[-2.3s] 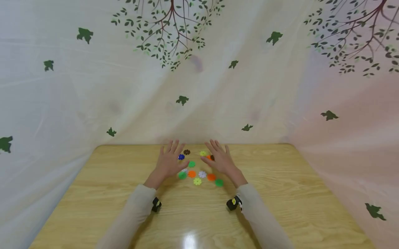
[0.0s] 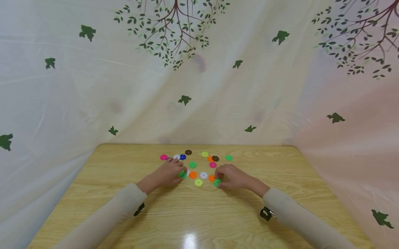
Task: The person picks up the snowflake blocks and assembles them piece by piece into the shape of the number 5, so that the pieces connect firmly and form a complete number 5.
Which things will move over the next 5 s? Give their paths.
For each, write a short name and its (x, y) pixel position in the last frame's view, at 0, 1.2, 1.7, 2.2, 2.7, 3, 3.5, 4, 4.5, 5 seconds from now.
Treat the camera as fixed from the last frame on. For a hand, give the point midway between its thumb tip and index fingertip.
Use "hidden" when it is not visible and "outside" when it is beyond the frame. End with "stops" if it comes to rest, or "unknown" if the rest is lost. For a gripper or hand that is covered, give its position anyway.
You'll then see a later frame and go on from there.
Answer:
green snowflake block: (183, 175) (192, 155) (193, 152) (194, 151) (194, 149) (195, 150) (195, 151) (193, 150) (191, 150) (189, 150)
green snowflake block: (217, 182) (205, 153) (202, 150) (200, 149) (199, 147) (199, 149) (199, 149) (199, 148) (196, 152) hidden
left hand: (185, 175) (196, 156) (196, 150) (196, 150) (195, 148) (196, 149) (196, 150) (195, 148) stops
right hand: (218, 183) (207, 152) (203, 148) (203, 148) (202, 146) (202, 148) (200, 148) (200, 149) (208, 169) (213, 179)

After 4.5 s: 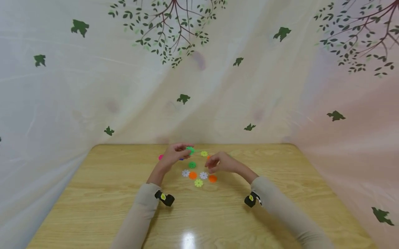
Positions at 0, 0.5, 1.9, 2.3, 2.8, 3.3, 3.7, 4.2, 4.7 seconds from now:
orange snowflake block: (213, 178) (213, 179) (203, 147) (202, 148) (201, 147) (199, 149) (199, 148) (199, 148) (195, 150)
right hand: (208, 169) (212, 179) (204, 146) (203, 146) (202, 146) (200, 147) (200, 147) (199, 147) (199, 150)

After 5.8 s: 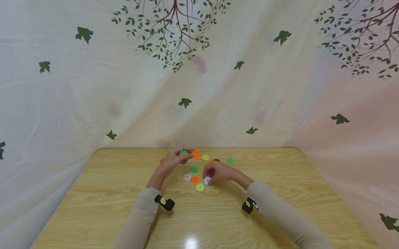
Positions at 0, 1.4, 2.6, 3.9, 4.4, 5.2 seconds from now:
white snowflake block: (207, 181) (204, 152) (200, 152) (200, 154) stops
right hand: (207, 181) (203, 151) (200, 152) stops

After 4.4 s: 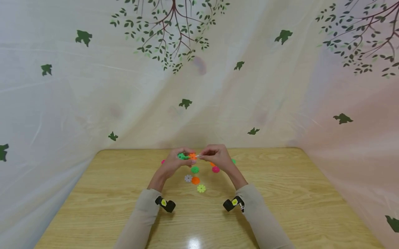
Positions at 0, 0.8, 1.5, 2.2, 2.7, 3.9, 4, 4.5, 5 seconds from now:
yellow snowflake block: (201, 188) (201, 188) (201, 188) (201, 188) (201, 188) (204, 162) (203, 159) (201, 154) (200, 154)
right hand: (200, 157) (199, 156) (202, 164) (202, 189) (201, 190) (204, 161) (203, 158) (201, 152) (200, 152)

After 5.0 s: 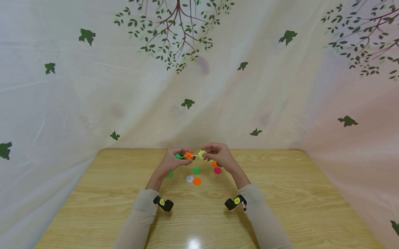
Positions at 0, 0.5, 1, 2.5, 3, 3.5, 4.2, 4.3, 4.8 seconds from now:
white snowflake block: (195, 155) (196, 155) (197, 155) (196, 155) (196, 155) (195, 157) (189, 148) stops
yellow snowflake block: (202, 154) (202, 154) (203, 154) (201, 155) (202, 154) (200, 153) (194, 145) stops
left hand: (194, 157) (195, 154) (196, 155) (196, 154) (195, 154) (198, 155) (191, 145) stops
right hand: (202, 152) (203, 152) (203, 152) (202, 153) (202, 152) (201, 150) (201, 168) (201, 172) (199, 179)

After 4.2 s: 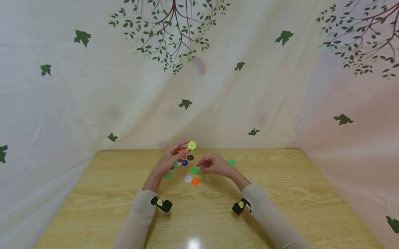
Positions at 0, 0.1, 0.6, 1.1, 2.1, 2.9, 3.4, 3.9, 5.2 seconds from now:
yellow snowflake block: (192, 145) (191, 145) (192, 145) (191, 145) (189, 145) (188, 143) (187, 142) (186, 142) (187, 139)
orange snowflake block: (196, 181) (196, 181) (196, 181) (195, 182) (196, 179) (187, 166) (186, 165) stops
right hand: (199, 169) (199, 173) (198, 180) (196, 182) (197, 178) (188, 165) (186, 165) (185, 165) (183, 164)

